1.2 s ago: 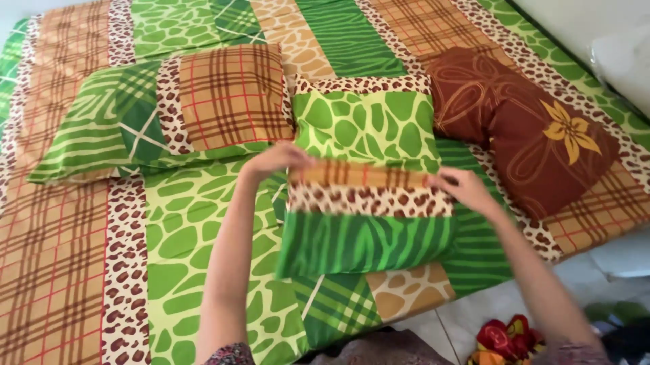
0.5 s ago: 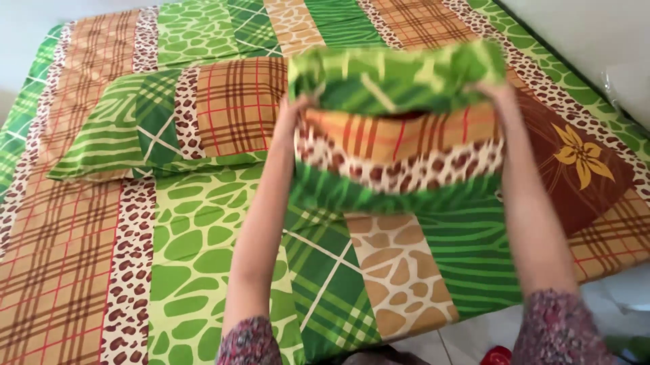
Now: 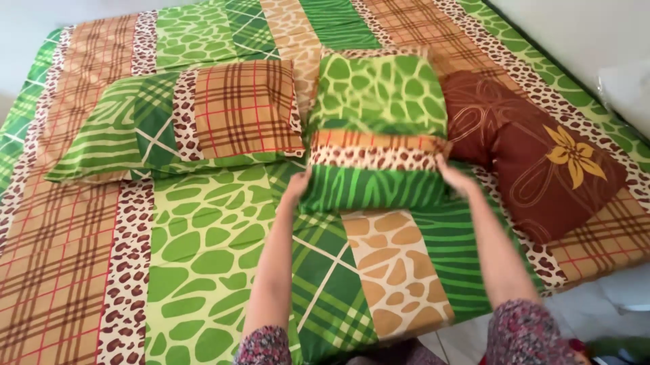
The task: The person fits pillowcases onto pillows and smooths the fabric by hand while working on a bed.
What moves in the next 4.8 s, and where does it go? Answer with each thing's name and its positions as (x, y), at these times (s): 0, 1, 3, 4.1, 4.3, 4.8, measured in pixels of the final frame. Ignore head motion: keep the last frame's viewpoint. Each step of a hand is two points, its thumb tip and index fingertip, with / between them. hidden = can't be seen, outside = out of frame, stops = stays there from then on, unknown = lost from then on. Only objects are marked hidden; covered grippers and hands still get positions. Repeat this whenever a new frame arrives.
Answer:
green patterned pillowcase: (376, 132) (374, 138) (368, 146) stops
brown pillow with yellow flower: (530, 150) (530, 150) (502, 104) (196, 233) (196, 235) (207, 244)
left hand: (315, 160)/(309, 170) (317, 181)/(313, 178) (355, 138)/(348, 123) (294, 256)/(291, 210) (287, 249)/(286, 216) (276, 165)/(263, 157)
right hand: (437, 154)/(441, 159) (426, 215)/(440, 199) unknown

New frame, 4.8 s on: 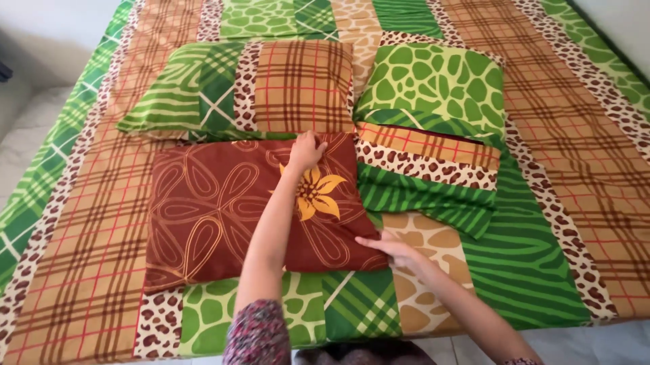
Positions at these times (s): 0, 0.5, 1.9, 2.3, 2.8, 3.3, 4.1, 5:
green patterned pillowcase: (431, 134) (431, 134) (435, 146) (427, 174) (439, 143) (452, 123) (458, 108) (456, 116)
brown pillow with yellow flower: (259, 211) (253, 199) (242, 203) (248, 203) (337, 212) (352, 194) (362, 222) (377, 241)
left hand: (328, 145)/(315, 135) (320, 158)/(308, 136) (307, 178)/(297, 161) (310, 178)/(296, 155) (419, 227)/(416, 197) (426, 160)/(423, 144) (474, 142)/(476, 136) (422, 156)/(413, 130)
right hand: (357, 241)/(365, 231) (354, 180)/(346, 182) (439, 206)/(434, 183) (445, 196)/(444, 176) (464, 137)/(468, 130) (483, 127)/(484, 120) (485, 178)/(483, 180) (431, 111)/(422, 99)

